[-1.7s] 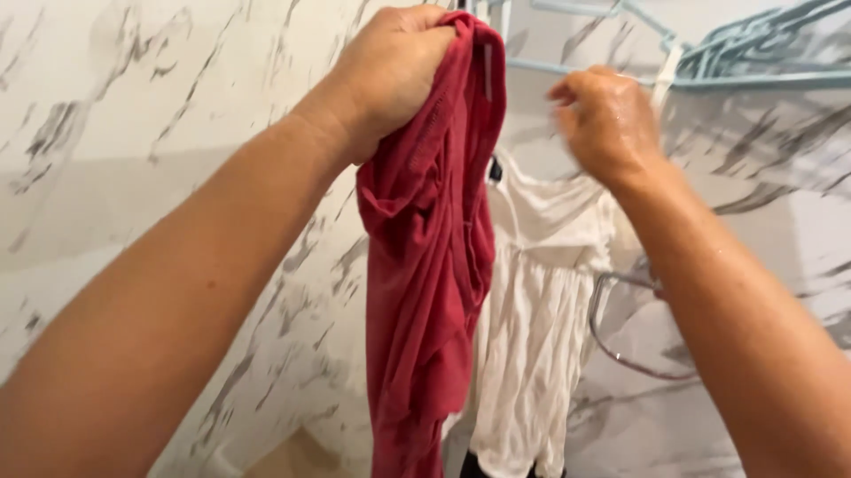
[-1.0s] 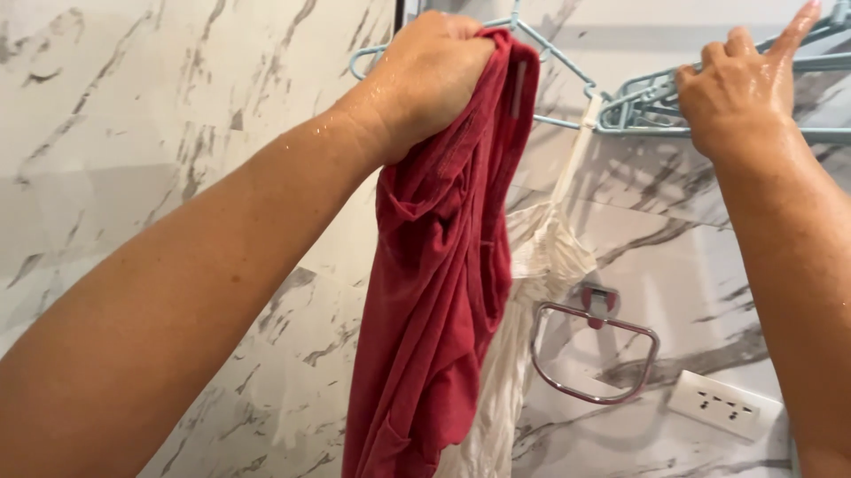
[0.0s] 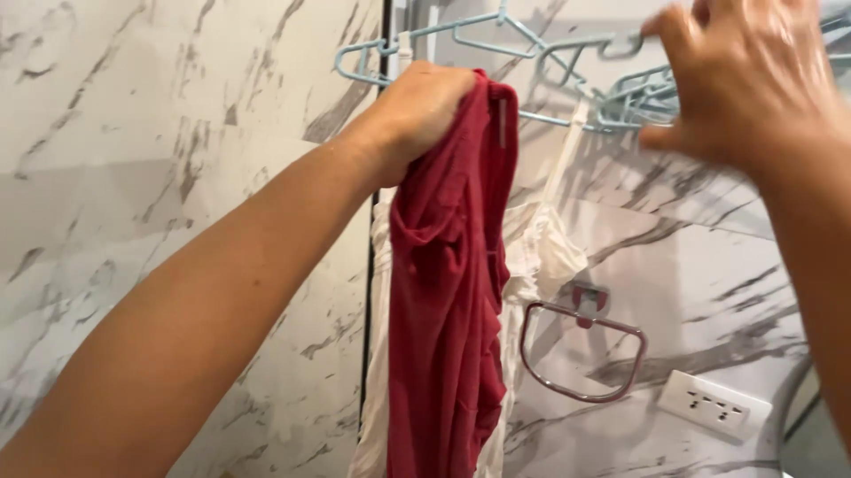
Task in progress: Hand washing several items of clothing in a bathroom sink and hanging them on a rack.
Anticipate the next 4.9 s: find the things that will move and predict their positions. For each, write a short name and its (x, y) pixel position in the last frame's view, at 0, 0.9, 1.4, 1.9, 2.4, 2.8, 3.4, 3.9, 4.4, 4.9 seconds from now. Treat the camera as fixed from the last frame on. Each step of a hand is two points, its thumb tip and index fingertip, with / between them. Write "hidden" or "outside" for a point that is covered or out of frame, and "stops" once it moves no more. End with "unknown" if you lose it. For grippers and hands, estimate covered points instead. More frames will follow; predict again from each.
red T-shirt: (447, 292) (342, 397) (345, 384) (422, 385) (401, 377) (384, 387) (381, 379) (416, 372) (417, 346) (396, 314)
light blue plastic hanger: (652, 60) (419, 225) (371, 206) (356, 185) (382, 183) (378, 221) (372, 158) (367, 114) (438, 133) (488, 121)
left hand: (468, 84)/(483, 115) (376, 212)/(390, 226) (332, 197)/(319, 209) (285, 281)/(282, 263) (230, 298)/(250, 266) (260, 286)/(277, 267) (161, 224)/(198, 206) (373, 340)/(389, 271) (296, 273)/(303, 278) (223, 95)/(209, 122)
right hand: (657, 132)/(664, 33) (440, 247)/(386, 182) (428, 327)/(422, 332) (530, 143)/(510, 150) (543, 116)/(538, 119) (493, 118)/(488, 123) unknown

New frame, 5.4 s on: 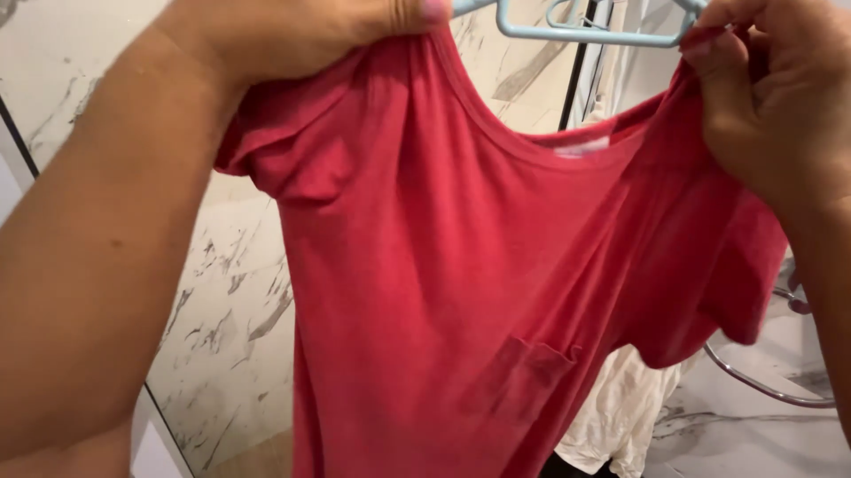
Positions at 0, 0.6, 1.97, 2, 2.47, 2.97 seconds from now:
red T-shirt: (465, 285) (475, 292) (450, 299) (450, 299) (460, 300) (471, 311)
light blue plastic hanger: (592, 46) (599, 51) (518, 66) (518, 66) (512, 66) (526, 92)
left hand: outside/(406, 11) (364, 69)/(372, 41) (365, 49)/(351, 60) (365, 50)/(351, 60) (358, 55)/(348, 65) (370, 91)/(370, 105)
right hand: (701, 41)/(700, 43) (721, 53)/(722, 59) (712, 95)/(707, 82) (712, 95)/(708, 82) (668, 102)/(683, 68) (558, 81)/(600, 68)

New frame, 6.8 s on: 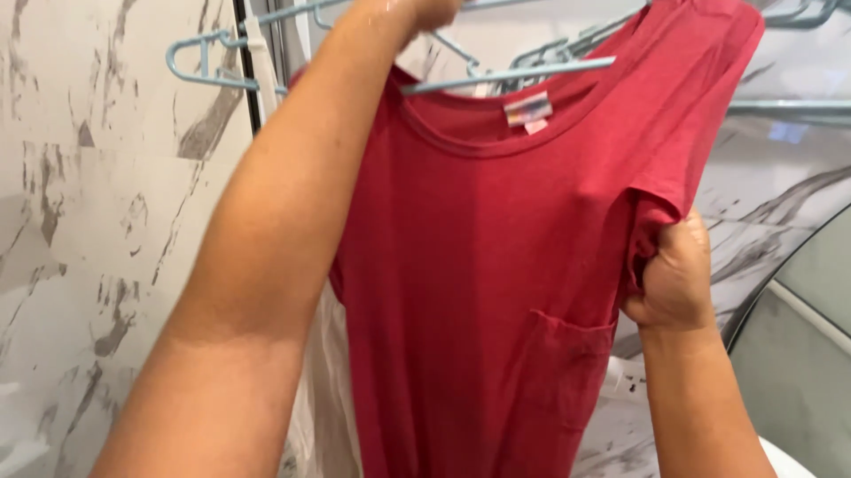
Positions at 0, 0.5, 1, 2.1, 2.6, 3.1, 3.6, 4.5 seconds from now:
red T-shirt: (492, 279) (473, 293) outside stops
right hand: (660, 186)/(638, 158) (669, 216)/(630, 187) (714, 387)/(699, 359) outside outside outside outside outside

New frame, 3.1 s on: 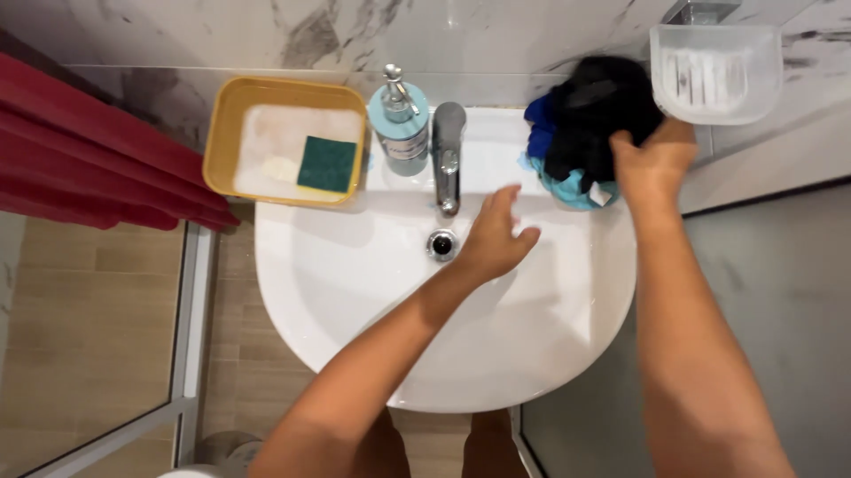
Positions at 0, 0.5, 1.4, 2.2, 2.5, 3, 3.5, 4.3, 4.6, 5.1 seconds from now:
turquoise garment: (572, 189) (600, 195) (463, 305) (461, 251) (441, 257) (441, 276) (465, 269) (437, 281) (445, 293) (470, 278)
bundle of black and dark blue clothes: (594, 119) (646, 122) (633, 158) (526, 141) stops
left hand: (540, 235)/(523, 189) (591, 202)/(583, 135) (441, 286)/(456, 278) (462, 230)/(466, 218) (506, 290)/(488, 290) (422, 255)/(419, 246) (465, 263)/(457, 263) (436, 240)/(432, 244) (427, 238)/(427, 239) (458, 243)/(454, 237)
right hand: (618, 131)/(655, 96) (609, 166)/(692, 110) (546, 191)/(589, 143) (501, 217)/(502, 226) (462, 241)/(441, 243) (454, 250)/(446, 256) (469, 247)/(456, 245) (455, 274)/(445, 261) (469, 259)/(455, 263) (466, 252)/(449, 256)

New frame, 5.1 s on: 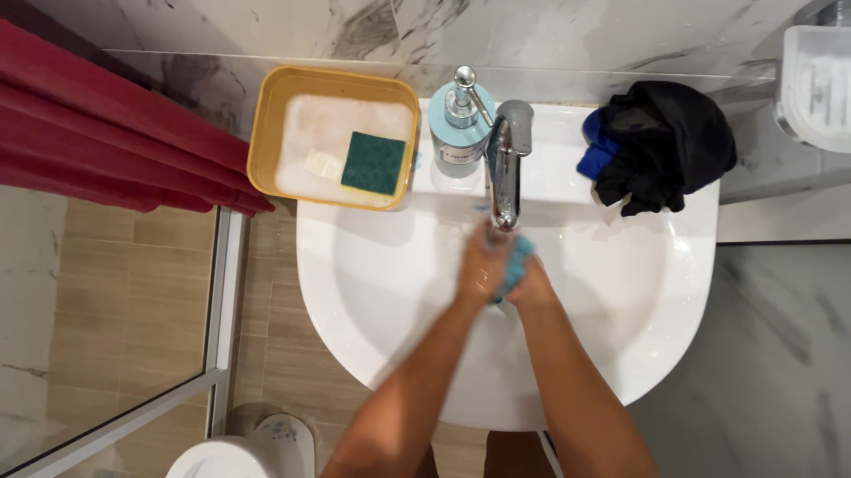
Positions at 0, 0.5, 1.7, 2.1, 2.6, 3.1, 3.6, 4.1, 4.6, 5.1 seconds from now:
turquoise garment: (513, 266) (485, 262) (472, 269) (496, 283) (524, 260) (480, 274) (503, 259) (511, 257) (480, 267) (495, 257)
left hand: (506, 230)/(501, 223) (522, 244)/(505, 241) (474, 220)/(459, 230) (496, 224)/(486, 218) (471, 237)/(472, 233) (493, 240)/(489, 234) (460, 239)/(451, 241) (463, 232)/(467, 224) (490, 222)/(479, 222) (498, 236)/(496, 227)
right hand: (508, 238)/(489, 241) (512, 235)/(490, 235) (492, 250)/(475, 262) (496, 253)/(489, 270) (572, 246)/(530, 234) (479, 236)/(470, 248) (531, 237)/(515, 237) (582, 224)/(529, 228) (486, 219)/(467, 230) (497, 266)/(493, 228)

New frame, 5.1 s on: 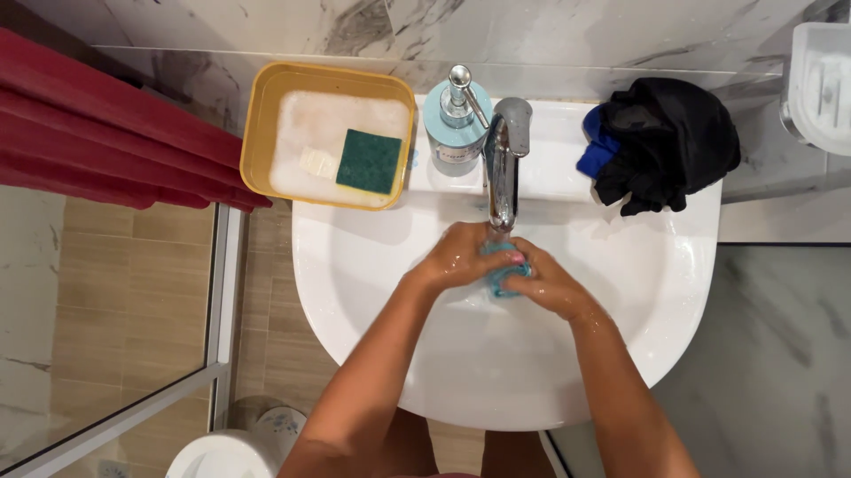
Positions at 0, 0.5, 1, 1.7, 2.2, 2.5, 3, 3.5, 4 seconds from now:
turquoise garment: (505, 268) (509, 252) (504, 256) (521, 275) (490, 250) (499, 268) (532, 266) (522, 264) (519, 247)
left hand: (509, 247)/(507, 237) (469, 232)/(476, 216) (502, 233)/(492, 230) (509, 242)/(496, 251) (510, 237)/(504, 226) (505, 227)/(495, 224) (518, 232)/(526, 234) (530, 256)/(529, 227) (541, 259)/(531, 255)
right hand: (508, 277)/(504, 237) (581, 229)/(544, 238) (515, 237)/(498, 246) (536, 261)/(537, 270) (516, 229)/(497, 239) (527, 230)/(508, 236) (554, 255)/(533, 249) (539, 230)/(505, 242) (516, 239)/(495, 245)

